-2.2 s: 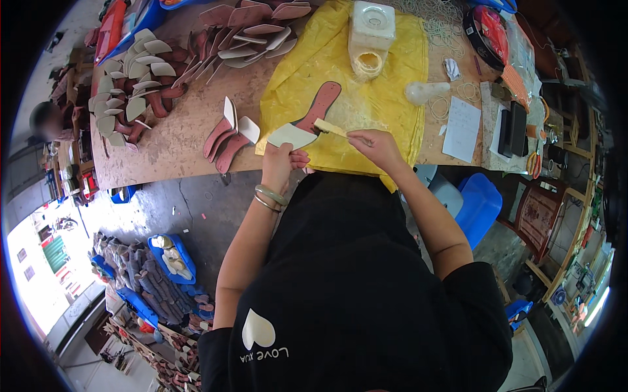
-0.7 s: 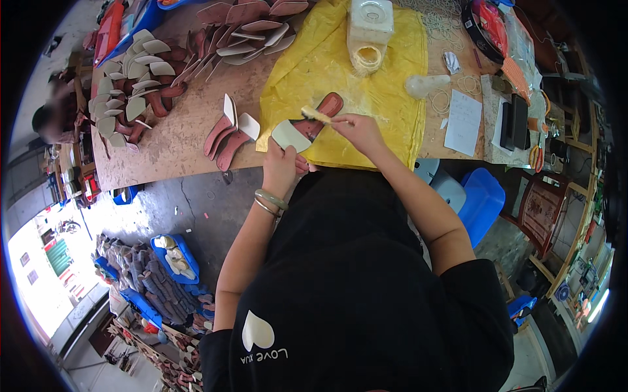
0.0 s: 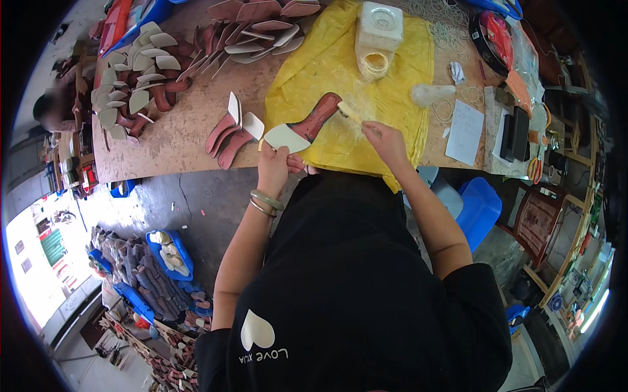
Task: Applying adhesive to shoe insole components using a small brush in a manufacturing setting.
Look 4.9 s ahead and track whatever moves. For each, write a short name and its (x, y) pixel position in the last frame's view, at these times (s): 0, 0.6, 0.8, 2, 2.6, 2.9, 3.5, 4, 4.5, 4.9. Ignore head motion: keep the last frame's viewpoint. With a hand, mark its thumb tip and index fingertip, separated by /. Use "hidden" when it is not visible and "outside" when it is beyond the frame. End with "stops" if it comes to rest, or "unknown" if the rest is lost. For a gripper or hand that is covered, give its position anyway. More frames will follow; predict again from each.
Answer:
small wooden glue brush: (354, 116) (329, 129) (308, 120) (362, 99) (386, 97) (394, 74) (392, 87) (339, 116) (351, 98) (321, 107)
red insole with white toe pad: (307, 127) (299, 118) (302, 117) (202, 47) hidden hidden hidden hidden hidden hidden
red insole with white toe pad: (225, 122) (225, 122) (225, 122) hidden hidden (193, 130) (314, 120) (307, 124) stops
left hand: (285, 148)/(288, 139) (284, 142)/(283, 132) (284, 143)/(278, 131) (213, 64)/(223, 72) (218, 115)/(214, 109) (170, 140)/(172, 123) (297, 141)/(298, 131) (291, 148)/(293, 143) (279, 139)/(276, 131) (281, 133)/(277, 124)
right hand: (364, 130)/(365, 125) (347, 138)/(347, 131) (327, 130)/(325, 123) (376, 115)/(378, 109) (399, 114)/(401, 110) (401, 84)/(403, 81) (399, 103)/(400, 97) (355, 128)/(353, 124) (358, 107)/(359, 105) (339, 114)/(337, 110)

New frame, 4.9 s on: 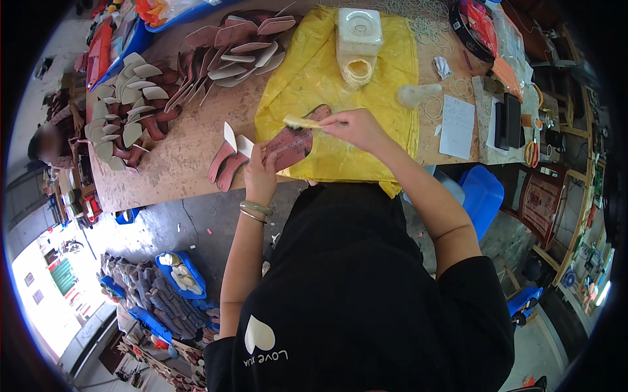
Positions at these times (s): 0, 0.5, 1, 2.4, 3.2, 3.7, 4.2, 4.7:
small wooden glue brush: (309, 123) (344, 110) (375, 79) (352, 102) (313, 134) (331, 111) (344, 129) (307, 157)
red insole with white toe pad: (294, 139) (294, 134) (298, 123) (310, 132) (311, 132) (311, 132) (310, 135) (244, 129)
left hand: (273, 154)/(268, 144) (274, 156)/(269, 148) (294, 159)/(279, 153) (290, 153)/(292, 150) (296, 155)/(295, 152) (295, 155)/(295, 152) (291, 156)/(291, 152) (236, 168)/(233, 160)
right hand: (327, 129)/(326, 125) (350, 121)/(352, 117) (383, 91)/(383, 89) (361, 107)/(362, 105) (326, 136)/(324, 134) (341, 118)/(342, 114) (355, 142)/(356, 137) (332, 159)/(324, 161)

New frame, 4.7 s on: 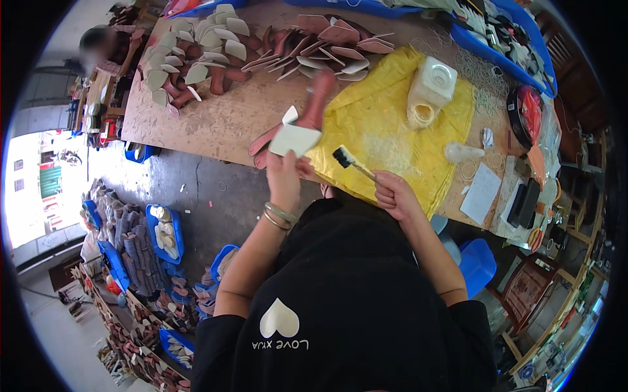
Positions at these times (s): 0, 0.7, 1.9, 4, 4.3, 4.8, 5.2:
small wooden glue brush: (358, 167) (416, 146) (380, 167) (390, 165) (428, 134) (397, 137) (432, 131)
red insole with white toe pad: (308, 120) (281, 50) hidden hidden hidden hidden hidden
red insole with white toe pad: (269, 134) hidden (349, 151) (343, 144) (348, 138) (326, 129) (358, 149)
left hand: (294, 148)/(293, 140) (291, 116)/(282, 115) (333, 167)/(338, 167) (328, 156)/(321, 148) (333, 158)/(325, 159) (315, 151)/(314, 144) (344, 161)/(345, 157)
right hand: (379, 177)/(371, 176) (427, 160)/(424, 158) (394, 183)/(391, 178) (403, 171)/(402, 170) (433, 147)/(433, 145) (402, 150)/(403, 150) (438, 144)/(438, 143)

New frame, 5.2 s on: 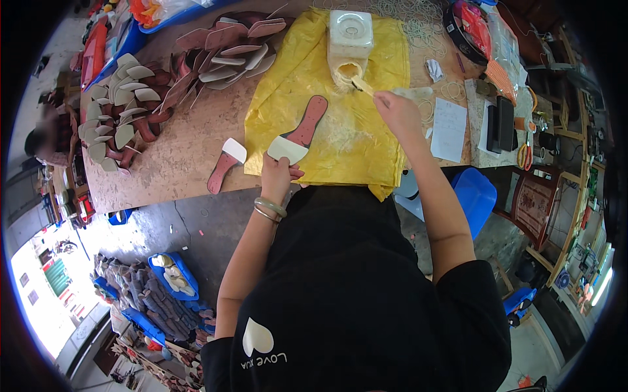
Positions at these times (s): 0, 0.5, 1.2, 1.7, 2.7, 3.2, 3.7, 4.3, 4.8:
small wooden glue brush: (366, 88) (360, 81) (337, 130) (336, 98) (311, 127) (344, 109) (312, 156) (322, 134) (364, 80)
red insole with white toe pad: (301, 134) (302, 135) (300, 135) (300, 134) (299, 135) (303, 134) (281, 135) (197, 71) (200, 70)
left hand: (284, 157)/(285, 152) (283, 154)/(285, 155) (278, 153)/(282, 155) (278, 152)/(281, 152) (284, 155)/(282, 151) (281, 153)/(281, 150) (266, 164)/(261, 156) (197, 94)/(203, 91) (233, 154)/(216, 149)
right hand: (377, 100)/(377, 98) (372, 92)/(374, 92) (350, 139)/(350, 134) (346, 102)/(347, 99) (324, 132)/(324, 129) (352, 120)/(352, 117) (333, 161)/(329, 158) (346, 144)/(338, 139) (376, 92)/(378, 88)

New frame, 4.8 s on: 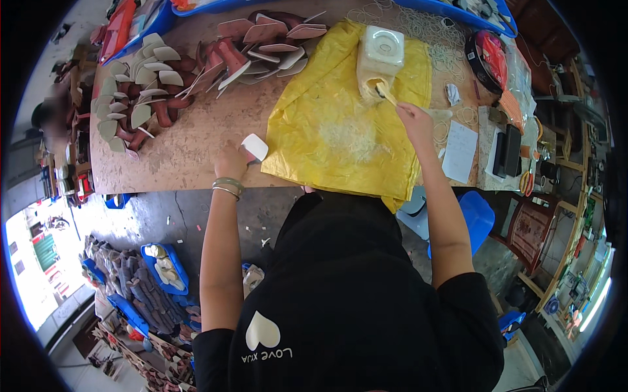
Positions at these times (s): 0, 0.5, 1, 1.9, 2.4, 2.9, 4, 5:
small wooden glue brush: (389, 96) (386, 92) (376, 126) (358, 125) (339, 119) (336, 118) (386, 99) (364, 105)
red insole with white toe pad: (245, 154) (228, 158) (310, 126) (308, 136) (310, 135) (309, 137) (323, 132) (323, 131)
left hand: (252, 151)/(234, 144) (228, 157)/(223, 155) (285, 148)/(287, 144) (290, 163)/(290, 159) (288, 152)/(281, 138) (287, 155)/(280, 143) (302, 153)/(303, 157) (303, 151)/(304, 153)
right hand: (399, 109)/(401, 105) (393, 104)/(394, 101) (392, 140)/(391, 136) (365, 135)/(365, 131) (352, 124)/(352, 121) (347, 126)/(346, 123) (396, 114)/(396, 115) (373, 110)/(373, 109)

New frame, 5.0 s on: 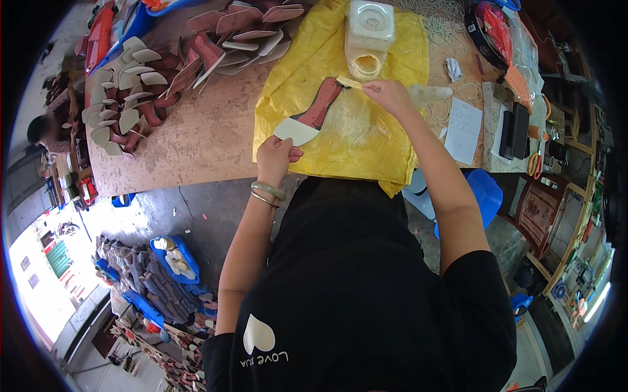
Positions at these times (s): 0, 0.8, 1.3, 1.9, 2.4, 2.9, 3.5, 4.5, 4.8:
small wooden glue brush: (354, 84) (312, 118) (331, 93) (336, 124) (339, 142) (379, 118) (385, 70) (390, 73) (390, 73)
red insole with white toe pad: (311, 116) (312, 114) (312, 115) (310, 114) (281, 108) (205, 47) stops
left hand: (291, 139)/(293, 140) (295, 141)/(296, 143) (293, 140)/(295, 140) (293, 139)/(294, 138) (262, 149)/(264, 143) (202, 57)/(207, 52) (280, 179)/(282, 177) (271, 266)/(270, 264) (258, 273)/(259, 272)
right hand: (365, 89)/(365, 88) (325, 122)/(324, 121) (341, 101)/(342, 98) (351, 137)/(350, 130) (364, 149)/(355, 147) (400, 139)/(392, 130) (399, 76)/(399, 79) (323, 100)/(330, 83) (226, 251)/(222, 242)

